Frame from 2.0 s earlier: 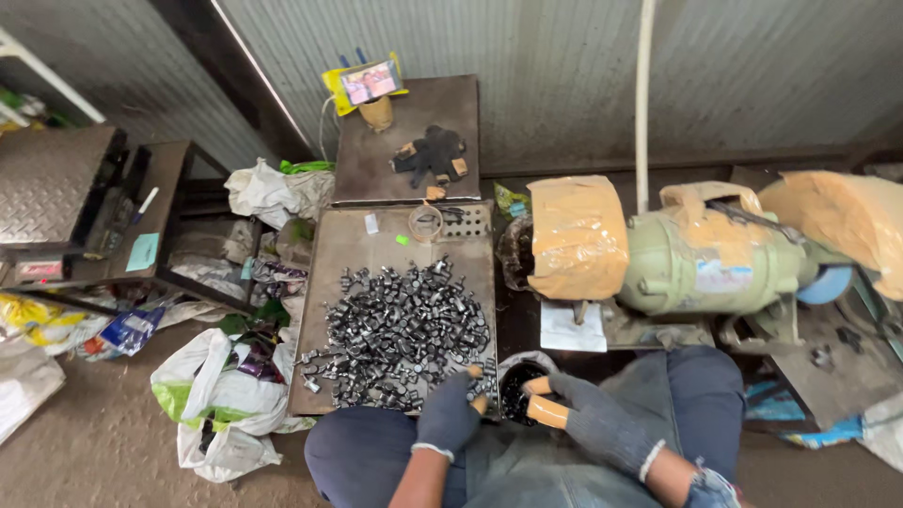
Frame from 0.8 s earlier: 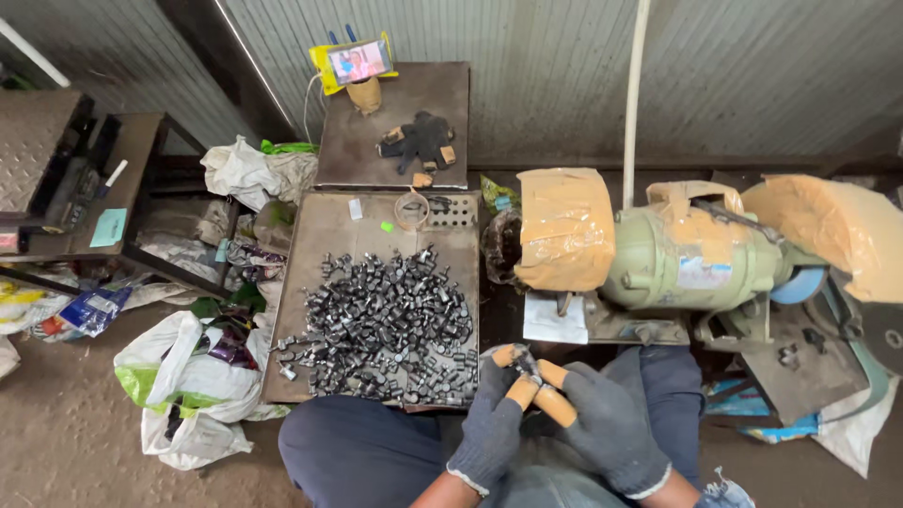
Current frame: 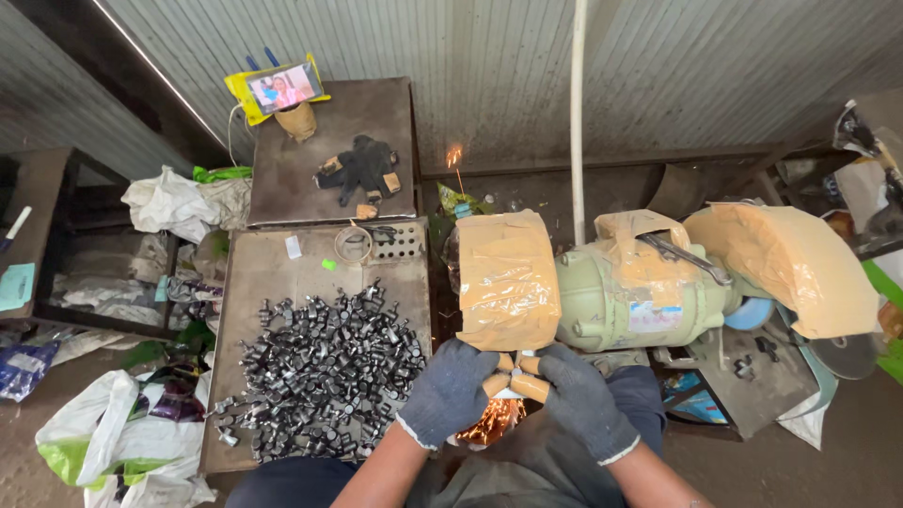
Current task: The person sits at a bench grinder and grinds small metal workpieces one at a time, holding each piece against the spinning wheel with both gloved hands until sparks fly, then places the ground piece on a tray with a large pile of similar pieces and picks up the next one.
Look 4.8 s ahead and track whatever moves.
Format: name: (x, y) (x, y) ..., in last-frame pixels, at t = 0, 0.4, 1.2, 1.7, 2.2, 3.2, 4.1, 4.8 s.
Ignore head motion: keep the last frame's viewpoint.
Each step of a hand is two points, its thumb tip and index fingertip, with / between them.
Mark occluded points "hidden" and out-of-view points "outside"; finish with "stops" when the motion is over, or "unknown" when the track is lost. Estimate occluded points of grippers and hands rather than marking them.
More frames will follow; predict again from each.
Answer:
handful of small metal workpieces: hidden hidden hidden (307, 372) (336, 379) (442, 478) hidden hidden
small metal workpiece: hidden hidden hidden hidden hidden (451, 414) (515, 371) (507, 376)
left hand: (503, 381)/(500, 364) (490, 383)/(484, 365) (300, 340)/(237, 340) (328, 368)/(295, 361) (354, 370)/(338, 362) (452, 435)/(448, 414) (501, 370)/(497, 350) (492, 386)/(489, 369)
right hand: (520, 385)/(519, 359) (518, 379)/(527, 361) (552, 439)/(557, 418) (553, 446)/(560, 425) (548, 448)/(555, 426) (531, 412)/(532, 385) (518, 387)/(526, 364) (513, 387)/(521, 366)

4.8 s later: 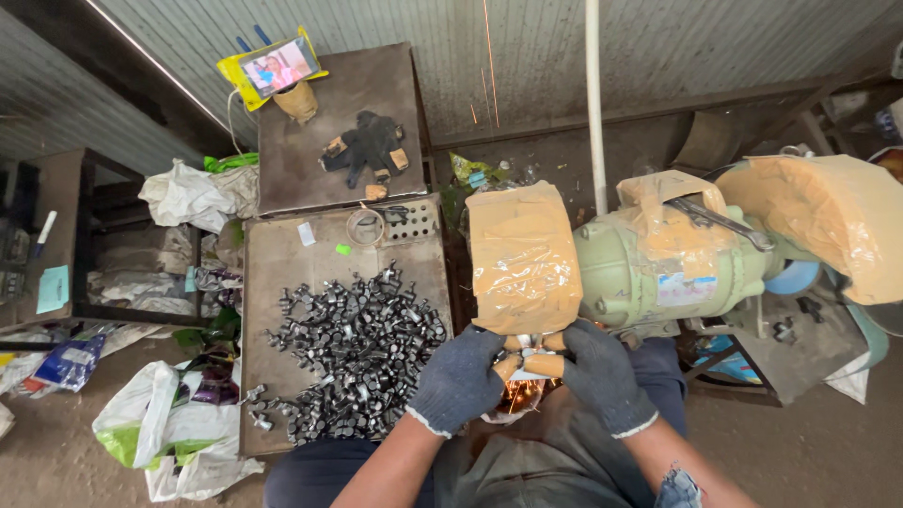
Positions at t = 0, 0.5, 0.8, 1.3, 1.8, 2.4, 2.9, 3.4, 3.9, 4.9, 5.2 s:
handful of small metal workpieces: hidden (495, 445) (490, 470) (505, 449) hidden hidden hidden (500, 451) (492, 451) hidden hidden
small metal workpiece: (528, 351) (533, 435) hidden hidden hidden hidden hidden hidden hidden hidden hidden
small metal workpiece: hidden hidden hidden (520, 431) (539, 343) (530, 350) (522, 385) hidden hidden hidden hidden
small metal workpiece: hidden hidden hidden hidden hidden hidden hidden hidden (549, 374) (532, 355) (523, 350)
left hand: (513, 364)/(509, 345) (521, 449)/(514, 431) (502, 438)/(502, 406) (526, 478)/(532, 405) (526, 354)/(511, 334) (521, 362)/(522, 344) (513, 401)/(505, 390) (474, 401)/(511, 409) (503, 398)/(505, 371) (522, 368)/(517, 354) (517, 365)/(513, 352)
right hand: (534, 362)/(542, 340) (549, 444)/(542, 412) (538, 450)/(533, 397) (542, 445)/(529, 422) (548, 356)/(551, 335) (537, 362)/(537, 340) (536, 407)/(539, 372) (530, 465)/(518, 425) (566, 383)/(559, 358) (541, 367)/(540, 340) (534, 361)/(539, 339)

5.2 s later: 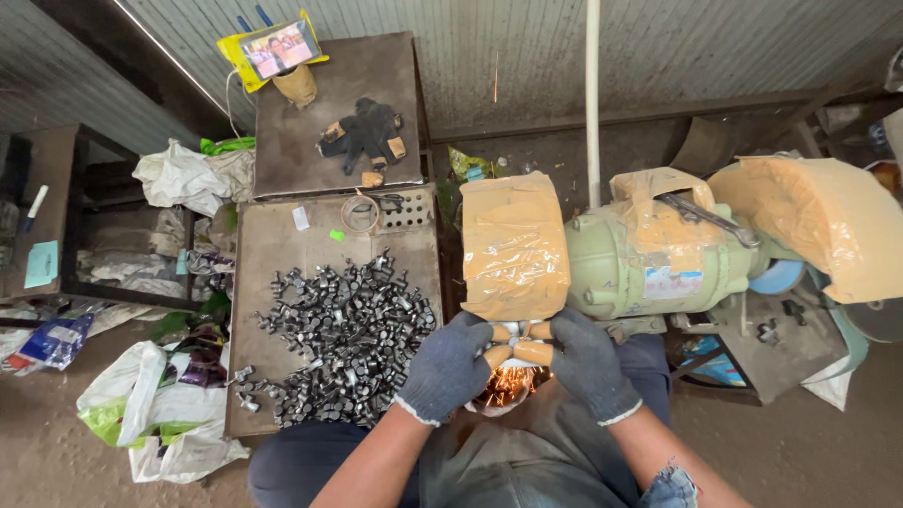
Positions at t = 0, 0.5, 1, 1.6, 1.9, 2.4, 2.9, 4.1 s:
small metal workpiece: (514, 340) (518, 409) hidden hidden hidden hidden hidden hidden
small metal workpiece: hidden hidden hidden (528, 344) (528, 337) (516, 341) (518, 395) hidden
left hand: (507, 353)/(504, 341) (514, 414)/(521, 405) (454, 358)/(461, 348) (501, 348)/(490, 332) (518, 343)/(511, 330) (508, 352)/(511, 337) (511, 411)/(504, 395) (517, 346)/(513, 325)
right hand: (524, 351)/(530, 330) (528, 425)/(524, 388) (489, 420)/(491, 368) (538, 362)/(547, 329) (535, 350)/(541, 329) (524, 353)/(525, 326) (527, 412)/(526, 373) (535, 350)/(536, 328)

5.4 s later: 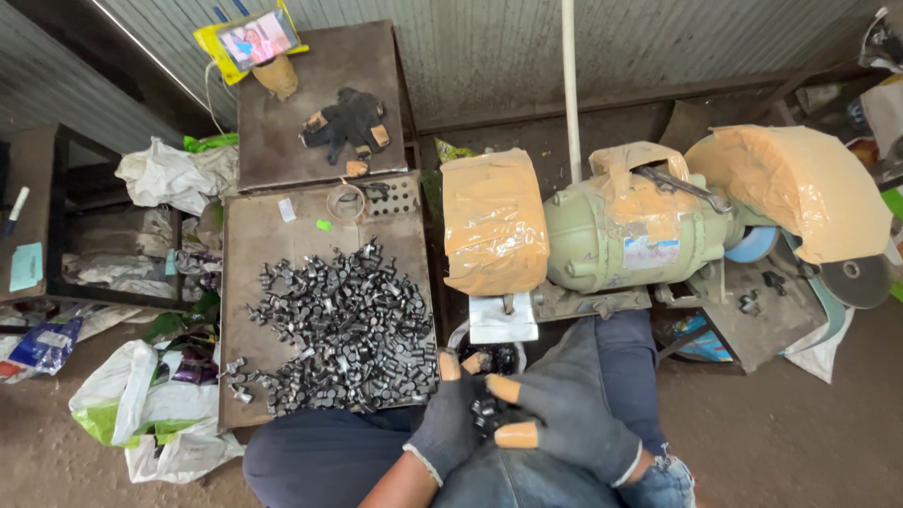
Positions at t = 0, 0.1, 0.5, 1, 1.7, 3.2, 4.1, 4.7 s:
small metal workpiece: hidden hidden (517, 322) (515, 323) (496, 327) hidden hidden hidden
small metal workpiece: hidden hidden hidden hidden hidden (516, 319) (492, 326) hidden
left hand: (481, 375)/(502, 373) (454, 357)/(497, 359) (492, 360)/(473, 354) (506, 331)/(504, 314) (487, 342)/(472, 336) (507, 329)/(501, 309) (484, 344)/(471, 330) (353, 363)/(339, 349)
right hand: (505, 438)/(499, 386) (498, 423)/(485, 386) (532, 338)/(533, 313) (521, 338)/(526, 318) (503, 333)/(518, 317) (519, 332)/(530, 310) (504, 332)/(519, 313) (534, 406)/(540, 390)

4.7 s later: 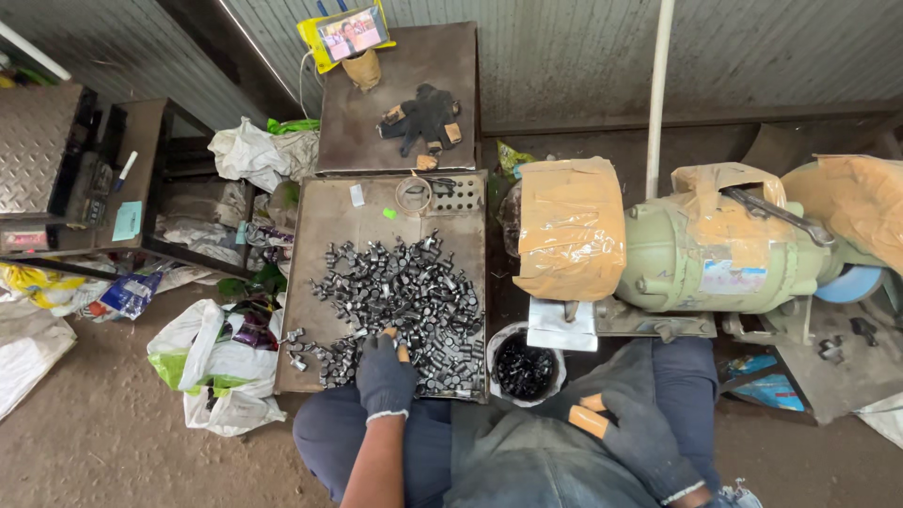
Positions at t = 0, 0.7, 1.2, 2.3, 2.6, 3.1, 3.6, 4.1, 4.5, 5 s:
small metal workpiece: hidden hidden hidden hidden hidden (576, 333) (569, 336) (550, 334) hidden hidden
left hand: (403, 348)/(392, 333) (554, 353)/(548, 323) (557, 344)/(549, 329) (391, 334)/(376, 321) (454, 355)/(450, 337) (563, 343)/(550, 311) (556, 345)/(560, 324) (540, 356)/(534, 341) (429, 370)/(424, 357) (542, 394)/(550, 358)
right hand: (580, 419)/(588, 404) (582, 354)/(587, 330) (574, 347)/(577, 320) (591, 404)/(601, 387) (560, 408)/(559, 369) (592, 356)/(594, 326) (573, 349)/(575, 322) (565, 344)/(580, 327) (581, 410)/(590, 391) (558, 391)/(559, 369)

